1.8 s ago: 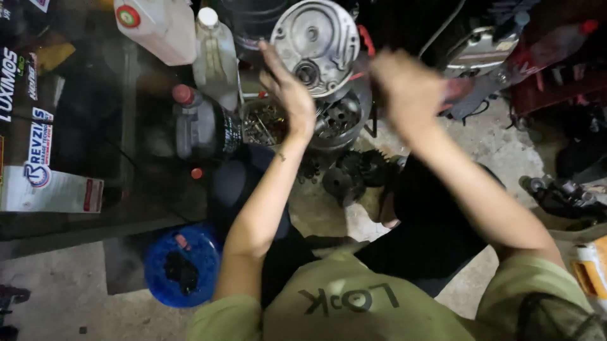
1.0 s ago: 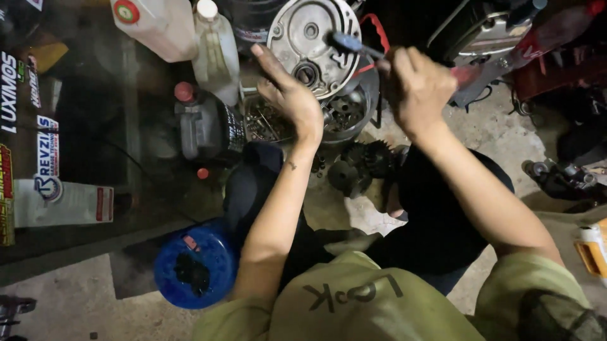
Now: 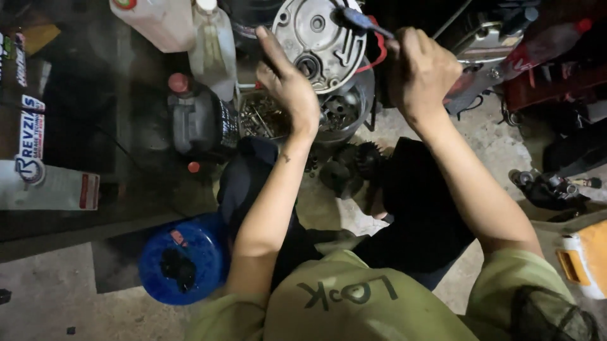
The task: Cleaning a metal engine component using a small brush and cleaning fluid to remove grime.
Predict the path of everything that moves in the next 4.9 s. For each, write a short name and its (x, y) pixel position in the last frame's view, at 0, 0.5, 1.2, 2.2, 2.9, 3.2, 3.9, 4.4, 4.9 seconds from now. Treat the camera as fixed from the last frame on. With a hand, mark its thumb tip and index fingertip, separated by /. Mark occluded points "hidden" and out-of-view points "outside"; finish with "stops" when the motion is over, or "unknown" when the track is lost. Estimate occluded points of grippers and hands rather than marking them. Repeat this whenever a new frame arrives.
round silver metal engine cover: (320, 41) (316, 33) (335, 40) (363, 54) (381, 56) (382, 62) (376, 34) (380, 26) (388, 30)
blue toothbrush: (376, 28) (353, 84) (363, 69) (386, 63) (381, 55) (384, 54) (379, 74) (373, 74) (389, 56)
left hand: (267, 41)/(256, 47) (264, 28)/(256, 38) (280, 36)/(276, 38) (308, 30)/(314, 29) (333, 27)/(344, 50) (337, 28)/(345, 47) (341, 15)/(334, 51) (354, 23)/(355, 33) (359, 21)/(355, 10)
right hand: (387, 43)/(404, 49) (363, 90)/(381, 91) (370, 72)/(382, 73) (397, 56)/(394, 59) (390, 65)/(408, 64) (401, 57)/(411, 60) (405, 74)/(395, 81) (383, 84)/(396, 91) (400, 58)/(414, 57)

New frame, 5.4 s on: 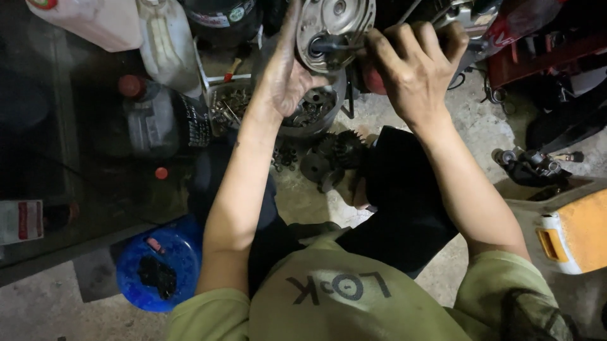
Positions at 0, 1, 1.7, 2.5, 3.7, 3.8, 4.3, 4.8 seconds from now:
round silver metal engine cover: (334, 28) (322, 13) (137, 108) outside (171, 75) (221, 12) outside outside
blue toothbrush: (349, 47) (343, 33) (182, 155) (136, 294) (228, 89) (247, 47) (303, 13) (315, 1)
left hand: (288, 22)/(316, 4) (287, 20)/outside (163, 162)/(126, 146) outside (128, 85)/(157, 82) (178, 25)/outside outside outside
right hand: (370, 28)/(375, 32) (355, 32)/(372, 17) (199, 164)/(217, 167) (157, 291)/(147, 274) (242, 93)/(272, 101) (263, 53)/(264, 31) (314, 19)/(321, 44) (319, 9)/outside

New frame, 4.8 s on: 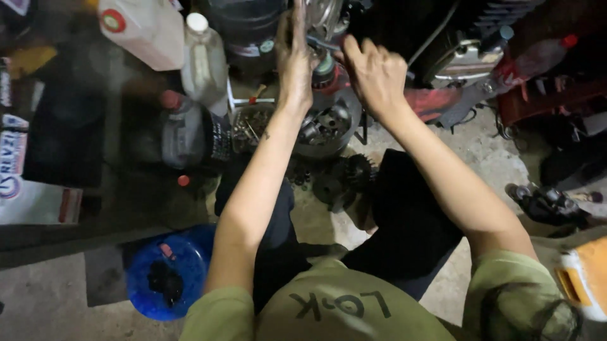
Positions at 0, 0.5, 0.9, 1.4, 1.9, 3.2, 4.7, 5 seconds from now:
round silver metal engine cover: (322, 21) (351, 30) (375, 30) (364, 37) (365, 31) (349, 52) stops
blue toothbrush: (330, 45) (344, 54) (365, 60) (368, 51) (364, 68) hidden (388, 74) (389, 77)
left hand: (298, 10)/(310, 12) (323, 16)/outside (344, 27)/(351, 3) (343, 18)/(343, 7) (321, 24)/(384, 16) (303, 22)/(318, 13) (299, 27)/(312, 33) (300, 27)/(310, 35)
right hand: (333, 52)/(353, 44) (347, 63)/(329, 87) (369, 69)/(366, 88) (367, 59)/(387, 50) (367, 60)/(365, 94) (450, 29)/(464, 50) (419, 54)/(418, 78) (418, 66)/(414, 83)

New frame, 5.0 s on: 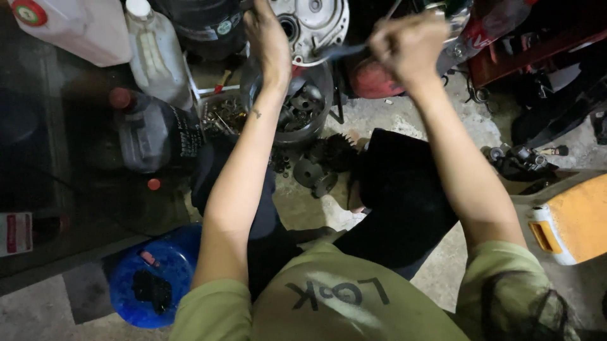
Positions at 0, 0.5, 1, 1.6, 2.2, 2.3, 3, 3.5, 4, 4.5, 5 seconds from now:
round silver metal engine cover: (310, 22) (318, 29) (321, 35) (327, 35) (327, 33) (328, 28) (330, 40) (327, 39) (328, 46) (336, 48) (329, 27)
blue toothbrush: (357, 48) (354, 54) (374, 25) (363, 42) (376, 41) (377, 35) (385, 29) (379, 49) (381, 39) (380, 10) (375, 15)
left hand: outside/(267, 8) (266, 1)/(281, 13) outside/(279, 25) (280, 4)/(291, 3) outside/(279, 24) (281, 10)/(287, 4) outside/(298, 11) outside/(282, 19) outside outside (291, 6)/outside
right hand: (386, 34)/(384, 53) (379, 30)/(376, 53) (408, 7)/(411, 34) (396, 33)/(387, 45) (405, 13)/(416, 43) (409, 9)/(421, 41) (414, 12)/(422, 42) (399, 26)/(411, 54) (408, 23)/(412, 45) (395, 4)/(379, 17) (354, 12)/(356, 1)

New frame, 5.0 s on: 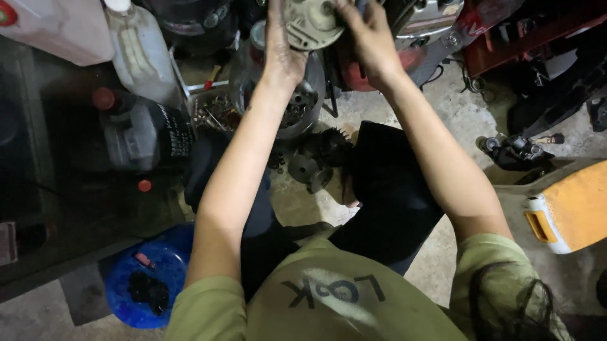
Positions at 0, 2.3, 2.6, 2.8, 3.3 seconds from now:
round silver metal engine cover: (314, 21) (272, 16) (281, 18) (275, 15) (293, 19)
blue toothbrush: (361, 8) (302, 47) (329, 10) (303, 51) hidden
right hand: (338, 5)/outside (309, 54)/(321, 61) (336, 19)/(348, 32) (311, 57)/(325, 65) outside

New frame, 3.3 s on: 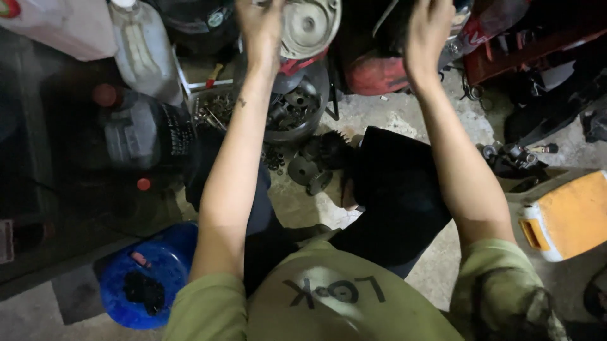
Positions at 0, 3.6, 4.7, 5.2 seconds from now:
blue toothbrush: hidden (334, 50) (330, 29) (343, 20)
left hand: outside outside (261, 1)/(273, 12) outside
right hand: outside/(425, 9) (345, 65)/(341, 71) (339, 48)/(341, 54) (344, 30)/(362, 36)

